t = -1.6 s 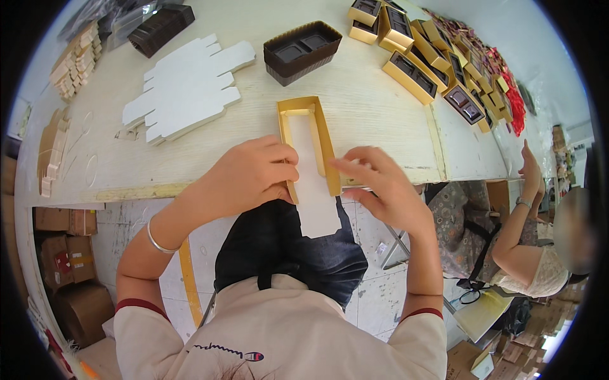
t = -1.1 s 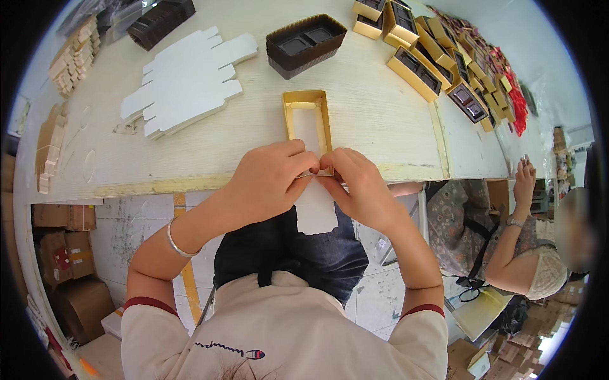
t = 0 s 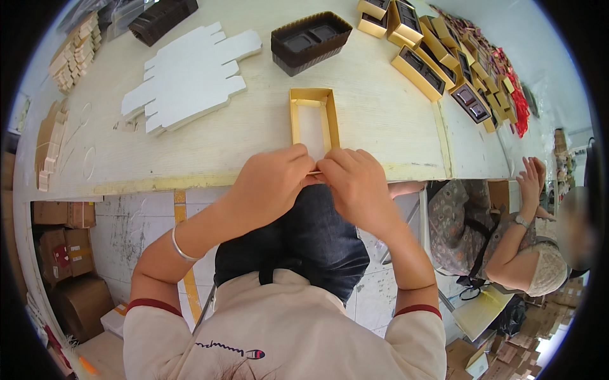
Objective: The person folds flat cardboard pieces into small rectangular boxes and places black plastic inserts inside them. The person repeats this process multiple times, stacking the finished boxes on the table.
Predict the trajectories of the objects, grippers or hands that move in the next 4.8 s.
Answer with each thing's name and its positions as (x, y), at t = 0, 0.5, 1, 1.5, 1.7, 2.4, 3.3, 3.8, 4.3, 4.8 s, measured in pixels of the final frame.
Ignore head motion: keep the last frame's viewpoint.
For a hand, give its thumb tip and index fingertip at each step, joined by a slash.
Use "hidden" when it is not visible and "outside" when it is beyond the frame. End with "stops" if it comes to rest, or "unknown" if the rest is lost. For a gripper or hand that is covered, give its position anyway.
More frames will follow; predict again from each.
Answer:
gold cardboard box: (314, 128) (298, 151) (313, 140) (321, 140) (316, 144) (309, 146) (314, 156) (301, 144) (295, 141) (293, 142)
black plastic insert: (310, 38) (310, 38) (309, 43) (366, 35) (358, 140) (353, 152) (313, 141) (303, 137) (298, 134) (293, 137)
left hand: (313, 185)/(306, 173) (272, 158)/(306, 105) (289, 169)/(284, 113) (292, 168)/(286, 103) (297, 173)/(290, 97) (296, 172)/(298, 108) (282, 167)/(293, 114) (298, 177)/(318, 118) (282, 175)/(316, 122) (306, 183)/(301, 122)
right hand: (325, 183)/(324, 173) (345, 164)/(325, 161) (313, 53)/(315, 52) outside/(354, 5) (321, 104)/(336, 112) (361, 180)/(348, 136) (359, 164)/(344, 126) (343, 166)/(325, 144) (342, 170)/(318, 153) (294, 197)/(309, 151)

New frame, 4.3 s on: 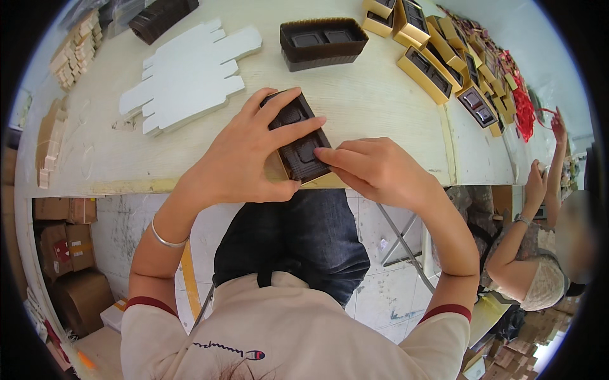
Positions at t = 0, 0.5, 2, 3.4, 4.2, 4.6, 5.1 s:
gold cardboard box: (296, 142) (294, 143) (442, 69) stops
black plastic insert: (299, 136) (293, 139) (447, 66) stops
gold cardboard box: (189, 75) (189, 75) (186, 69) (188, 39) (312, 134) (318, 130) (333, 163)
left hand: (281, 178)/(317, 124) (306, 188)/(301, 124) (198, 118)/(181, 89) (124, 137)/(129, 134) (294, 203)/(301, 183) (300, 158)/(308, 138) (293, 169)/(307, 153)
right hand: (343, 175)/(318, 157) (293, 201)/(310, 155) (436, 102)/(442, 92) (439, 119)/(454, 109) (335, 198)/(339, 176) (338, 173)/(342, 167) (375, 208)/(374, 175)

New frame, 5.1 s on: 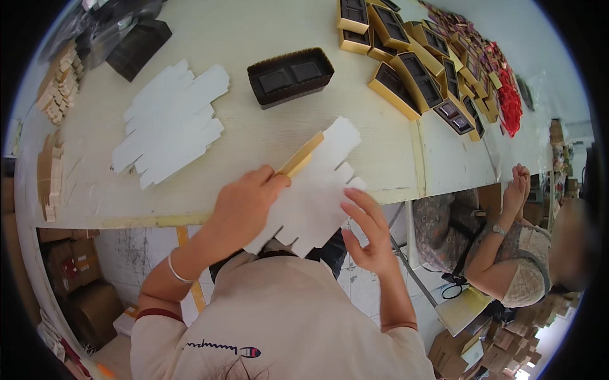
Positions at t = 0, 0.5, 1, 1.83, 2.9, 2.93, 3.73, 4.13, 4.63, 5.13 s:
gold cardboard box: (306, 193) (307, 177) (314, 185) (318, 169) (303, 160) (304, 160) (303, 153) (317, 156) (312, 156) (301, 174)
left hand: (274, 198)/(284, 183) (282, 158)/(305, 148) (290, 196)/(297, 172) (296, 210)/(299, 186) (303, 202)/(296, 195) (304, 203)/(298, 195) (307, 207)/(300, 196) (300, 204)/(293, 199) (285, 193)/(292, 178) (281, 219)/(286, 197)
right hand: (345, 227)/(342, 203) (318, 192)/(322, 182) (314, 218)/(312, 205) (303, 218)/(305, 198) (327, 223)/(317, 211) (325, 222)/(317, 210) (318, 207)/(313, 191) (309, 208)/(309, 201) (314, 204)/(316, 193) (327, 212)/(314, 198)

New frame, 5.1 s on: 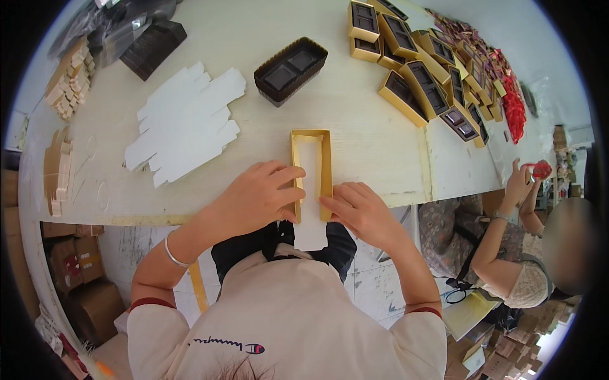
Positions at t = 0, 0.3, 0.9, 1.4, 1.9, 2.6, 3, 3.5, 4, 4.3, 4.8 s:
gold cardboard box: (311, 177) (303, 172) (307, 168) (306, 162) (306, 160) (303, 188) (303, 180) (295, 181) (304, 181) (305, 184) (294, 177)
black plastic insert: (290, 68) (290, 68) (290, 68) (290, 68) (290, 68) (288, 70) (308, 18) (331, 189) (313, 179) (307, 179) (297, 173)
left hand: (292, 221)/(297, 199) (295, 210)/(296, 203) (301, 211)/(304, 206) (300, 196)/(305, 180) (293, 207)/(292, 201) (281, 208)/(288, 165) (284, 202)/(282, 153) (285, 200)/(285, 148) (284, 196)/(280, 144) (278, 194)/(281, 152) (293, 211)/(303, 147)
right hand: (336, 215)/(324, 201) (315, 207)/(321, 204) (326, 227)/(313, 206) (316, 204)/(313, 189) (313, 211)/(308, 202) (297, 88)/(298, 86) (315, 39)/(316, 30) (306, 189)/(323, 165) (286, 159)/(301, 149) (298, 163)/(303, 143) (312, 210)/(313, 185)

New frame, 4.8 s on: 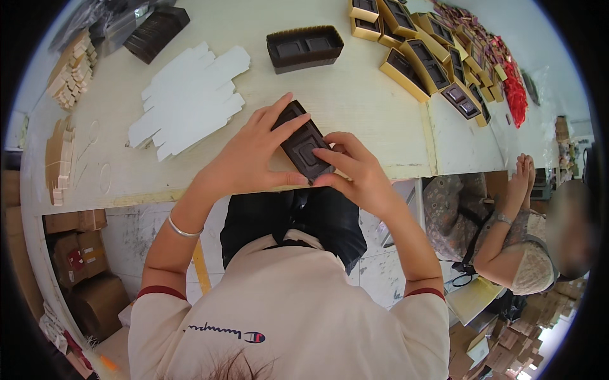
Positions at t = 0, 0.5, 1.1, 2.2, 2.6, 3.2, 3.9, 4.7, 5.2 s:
gold cardboard box: (301, 145) (298, 139) (297, 141) (311, 160) (432, 35) (427, 37) stops
black plastic insert: (304, 141) (301, 135) (300, 137) (311, 155) (436, 30) stops
gold cardboard box: (189, 99) (189, 99) (189, 99) (189, 99) (191, 94) (277, 157) (298, 145) (328, 161) (325, 155)
left hand: (300, 181)/(309, 116) (303, 172)/(313, 117) (298, 160)/(310, 124) (277, 179)/(278, 125) (195, 144)/(187, 115) (255, 204)/(260, 190) (286, 171)/(291, 157) (296, 132)/(303, 126) (293, 141)/(298, 138)
right hand: (320, 179)/(319, 153) (326, 164)/(318, 146) (311, 162)/(323, 129) (338, 173)/(333, 136) (399, 82)/(414, 39) (308, 205)/(302, 195) (317, 173)/(321, 172) (341, 196)/(339, 181) (326, 190)/(323, 174)

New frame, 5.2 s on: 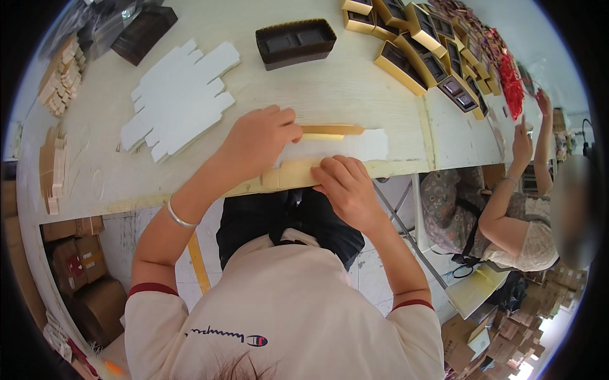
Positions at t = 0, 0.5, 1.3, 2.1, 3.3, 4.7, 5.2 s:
gold cardboard box: (319, 152) (316, 134) (312, 140) (303, 122) (303, 139) (302, 132) (303, 131)
left hand: (286, 138)/(291, 135) (299, 164)/(286, 155) (301, 180)/(298, 170) (298, 168)/(297, 145) (284, 190)/(288, 168) (295, 151)/(296, 135) (295, 170)/(299, 160)
right hand: (321, 188)/(318, 172) (335, 145)/(328, 135) (308, 180)/(313, 177) (306, 166)/(308, 155) (319, 192)/(305, 167) (310, 165)/(312, 151) (311, 174)/(308, 157)

